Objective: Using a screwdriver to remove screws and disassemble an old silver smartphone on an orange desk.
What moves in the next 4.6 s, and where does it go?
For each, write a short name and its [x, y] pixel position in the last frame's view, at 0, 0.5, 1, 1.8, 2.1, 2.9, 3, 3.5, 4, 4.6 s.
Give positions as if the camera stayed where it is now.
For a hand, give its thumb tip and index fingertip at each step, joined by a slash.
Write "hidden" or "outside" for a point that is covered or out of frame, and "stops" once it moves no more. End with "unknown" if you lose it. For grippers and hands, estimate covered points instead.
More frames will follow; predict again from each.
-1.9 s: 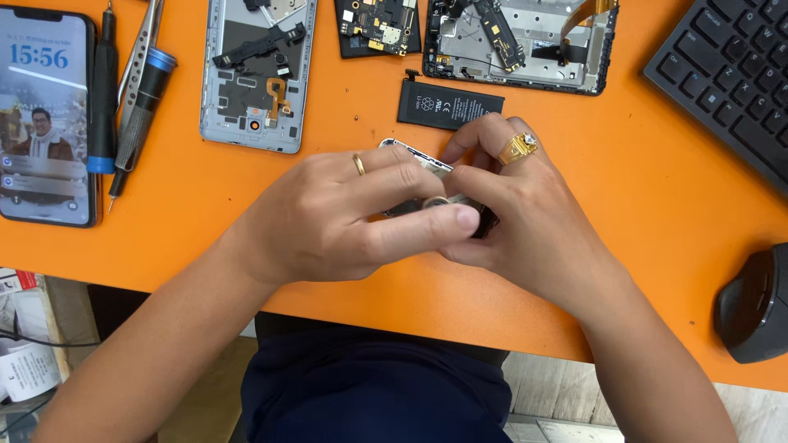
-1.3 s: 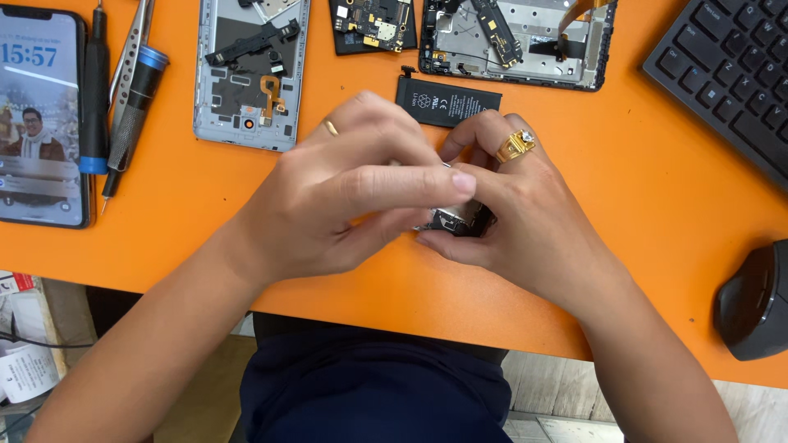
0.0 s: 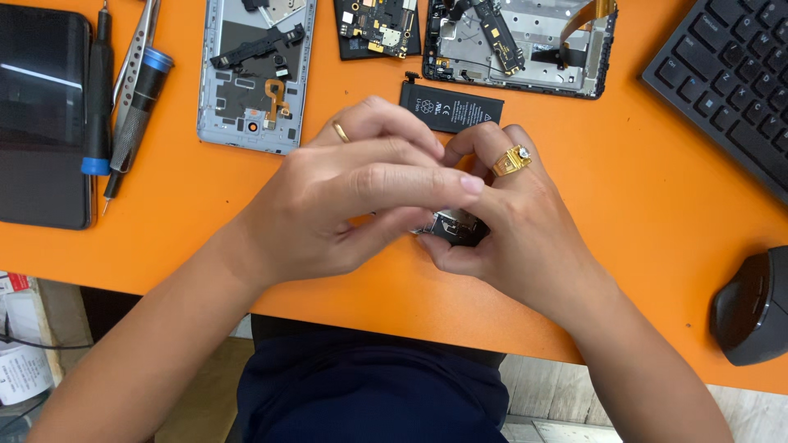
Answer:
opened silver smartphone: [443, 214] [445, 215] [429, 198] [429, 187] [429, 190] [423, 191] [424, 191] [430, 192] [437, 193] [444, 188]
gold precision screwdriver: hidden hidden hidden [307, 44] [361, 105] [383, 133] [385, 137] [410, 171] [429, 185] [432, 209]
left hand: [431, 199]/[465, 192] [434, 200]/[468, 191] [413, 179]/[416, 118] [335, 64]/outside [393, 132]/[315, 28] [407, 161]/[349, 76] [412, 168]/[362, 84] [420, 201]/[415, 147] [437, 203]/[429, 163] [447, 215]/[467, 213]
right hand: [416, 226]/[423, 194] [418, 227]/[428, 192] [425, 230]/[438, 209] [429, 195]/[442, 162] [421, 182]/[434, 160] [423, 174]/[444, 188] [423, 174]/[443, 188] [456, 198]/[440, 188] [459, 185]/[442, 188] [453, 190]/[447, 201]

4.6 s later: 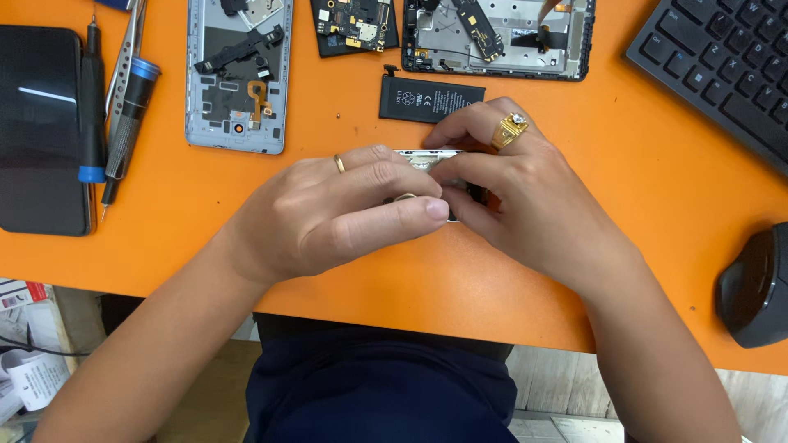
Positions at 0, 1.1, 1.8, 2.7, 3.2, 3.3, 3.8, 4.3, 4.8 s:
gold precision screwdriver: [405, 198] hidden hidden [312, 64] [262, 54] [263, 56] [378, 152] [393, 176] [404, 205]
left hand: [423, 203]/[438, 199] [443, 181]/[474, 199] [424, 192]/[465, 194] [327, 76]/outside [257, 48]/[190, 2] [257, 47]/outside [384, 175]/[391, 108] [396, 190]/[409, 146] [434, 205]/[444, 209]
right hand: [433, 180]/[427, 191] [428, 178]/[437, 193] [425, 181]/[421, 184] [428, 219]/[425, 183] [426, 212]/[420, 194] [424, 214]/[420, 190] [422, 219]/[413, 180] [426, 215]/[412, 173] [422, 216]/[417, 178]

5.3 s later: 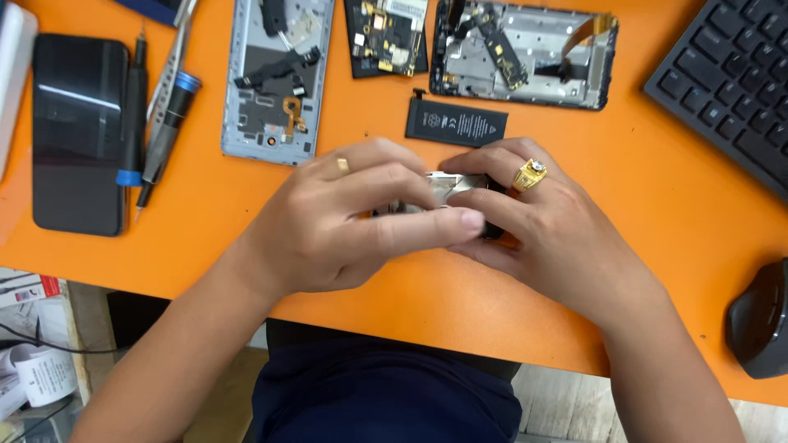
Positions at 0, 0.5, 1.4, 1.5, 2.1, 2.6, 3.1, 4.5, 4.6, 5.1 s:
gold precision screwdriver: [396, 207] [397, 187] [399, 150] [398, 148] [396, 153] [393, 156] [396, 163] [435, 205] [435, 206] [455, 219]
left hand: [426, 217]/[473, 218] [434, 212]/[455, 182] [409, 176]/[374, 82] [411, 176]/[380, 78] [409, 181]/[369, 93] [407, 181]/[358, 101] [409, 191]/[360, 118] [434, 222]/[441, 187] [436, 221]/[442, 192] [474, 227]/[495, 227]
right hand: [441, 231]/[450, 205] [442, 237]/[442, 207] [418, 225]/[442, 203] [416, 223]/[443, 207] [419, 213]/[451, 216] [425, 203]/[451, 214] [421, 205]/[455, 214] [446, 239]/[443, 203] [446, 239]/[443, 200] [450, 228]/[449, 204]

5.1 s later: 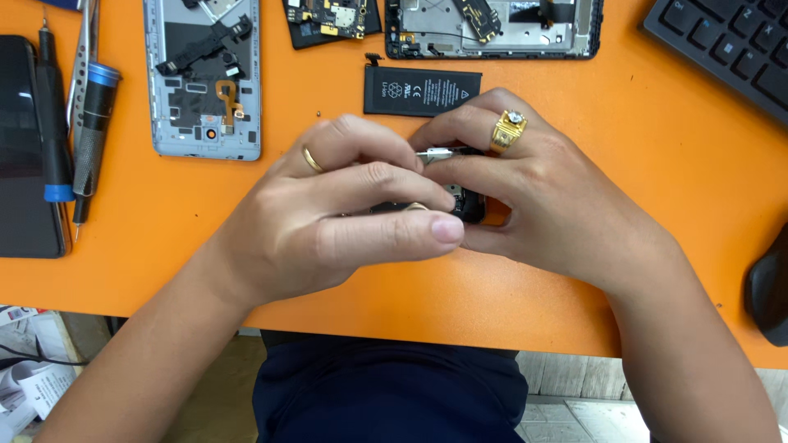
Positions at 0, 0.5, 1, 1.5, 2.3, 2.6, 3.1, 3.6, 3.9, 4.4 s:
gold precision screwdriver: [415, 208] hidden hidden hidden hidden [383, 186] [382, 161] [383, 170] [386, 189] [378, 183]
left hand: [440, 214]/[461, 215] [439, 186]/[455, 200] [424, 211]/[453, 206] [423, 209]/[445, 192] [416, 200]/[436, 169] [389, 198]/[390, 156] [390, 195]/[409, 170] [397, 194]/[410, 175] [391, 199]/[396, 156] [396, 199]/[393, 143]

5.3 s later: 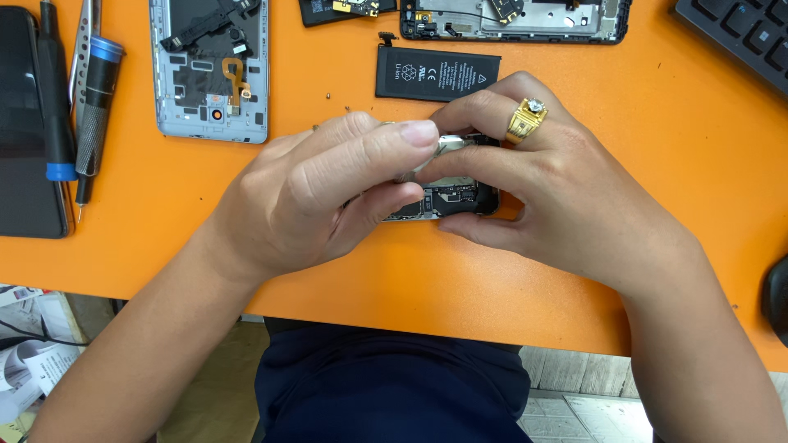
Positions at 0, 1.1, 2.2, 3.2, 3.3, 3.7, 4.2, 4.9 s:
gold precision screwdriver: [405, 176] [404, 163] [387, 159] [393, 166] [388, 165] [382, 155] [388, 161] [425, 196]
left hand: [415, 186]/[417, 135] [405, 172]/[438, 168] [399, 187]/[382, 110] [398, 195]/[390, 130] [396, 193]/[384, 130] [400, 190]/[410, 164] [408, 181]/[412, 167] [402, 191]/[465, 218]
right hand: [429, 212]/[422, 175] [427, 213]/[428, 172] [405, 188]/[419, 183] [396, 190]/[426, 186] [398, 189]/[418, 187] [398, 225]/[414, 177] [398, 222]/[420, 176] [402, 208]/[424, 182]

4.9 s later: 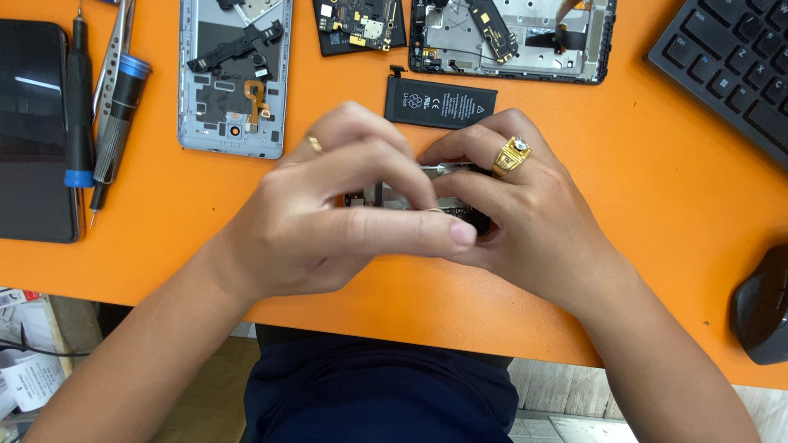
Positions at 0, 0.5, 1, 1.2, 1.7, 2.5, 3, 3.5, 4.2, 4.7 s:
gold precision screwdriver: [435, 212] hidden hidden hidden [336, 129] [405, 225] [406, 224] [412, 210] [447, 218] [434, 209]
left hand: [415, 207]/[469, 232] [400, 206]/[458, 206] [420, 228]/[450, 216] [416, 239]/[451, 215] [346, 163]/[415, 171] [404, 211]/[382, 244] [410, 214]/[387, 241] [439, 211]/[392, 230] [440, 192]/[417, 239] [449, 199]/[421, 227]
right hand: [407, 223]/[427, 199] [402, 238]/[429, 195] [402, 222]/[427, 189] [405, 228]/[435, 190] [456, 255]/[480, 235] [460, 244]/[469, 222] [462, 246]/[465, 220] [462, 251]/[481, 212] [467, 250]/[491, 227] [467, 246]/[464, 217]

